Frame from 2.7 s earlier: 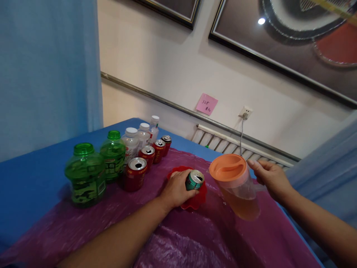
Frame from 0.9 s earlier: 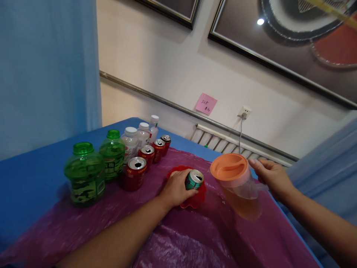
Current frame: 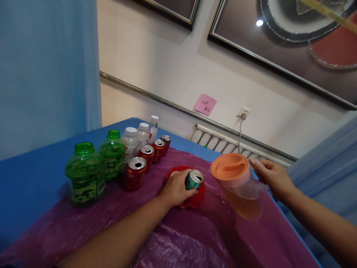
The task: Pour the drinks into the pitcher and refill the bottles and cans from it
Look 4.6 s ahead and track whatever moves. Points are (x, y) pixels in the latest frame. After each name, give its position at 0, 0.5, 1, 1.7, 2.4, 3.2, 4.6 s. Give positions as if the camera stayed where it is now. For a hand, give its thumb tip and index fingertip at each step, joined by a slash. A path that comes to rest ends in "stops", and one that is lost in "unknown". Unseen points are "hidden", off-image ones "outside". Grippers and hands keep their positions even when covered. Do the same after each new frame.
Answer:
clear pitcher with orange lid: (238, 185) (238, 186) (237, 186) (238, 186) (238, 186) (237, 187) (229, 184)
right hand: (249, 160)/(262, 176) (249, 160)/(262, 176) (249, 160)/(263, 176) (249, 160)/(262, 175) (248, 160)/(262, 175) (248, 161)/(261, 176) (252, 169)/(255, 183)

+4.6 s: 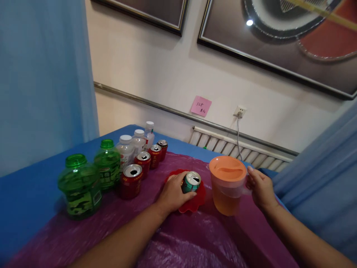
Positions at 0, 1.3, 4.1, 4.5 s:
clear pitcher with orange lid: (228, 185) (237, 187) stops
green soda can: (191, 183) (189, 180) hidden (269, 183)
left hand: (193, 194)/(192, 174) (194, 188)/(188, 166) (190, 179)/(190, 175) (190, 189)/(194, 182)
right hand: (249, 168)/(253, 183) (237, 209)/(242, 196) unknown

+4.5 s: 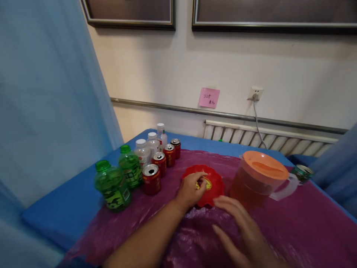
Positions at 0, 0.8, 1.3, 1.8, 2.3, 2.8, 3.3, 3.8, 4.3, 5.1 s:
clear pitcher with orange lid: (257, 182) (257, 182) (257, 182) (257, 182) (253, 178) (250, 177) (250, 178) (245, 180) (245, 181) (243, 182)
red soda can: (151, 179) (158, 169) (217, 179) (207, 176) (203, 173) (202, 173) (204, 174) (205, 175) stops
right hand: (218, 224)/(215, 205) (152, 178)/(166, 161) (213, 182)/(224, 166) (221, 192)/(228, 172) (283, 169)/(278, 175) (278, 160)/(280, 172) (267, 155)/(278, 168) (258, 155)/(273, 169) (254, 156)/(271, 168) (250, 156)/(268, 168)

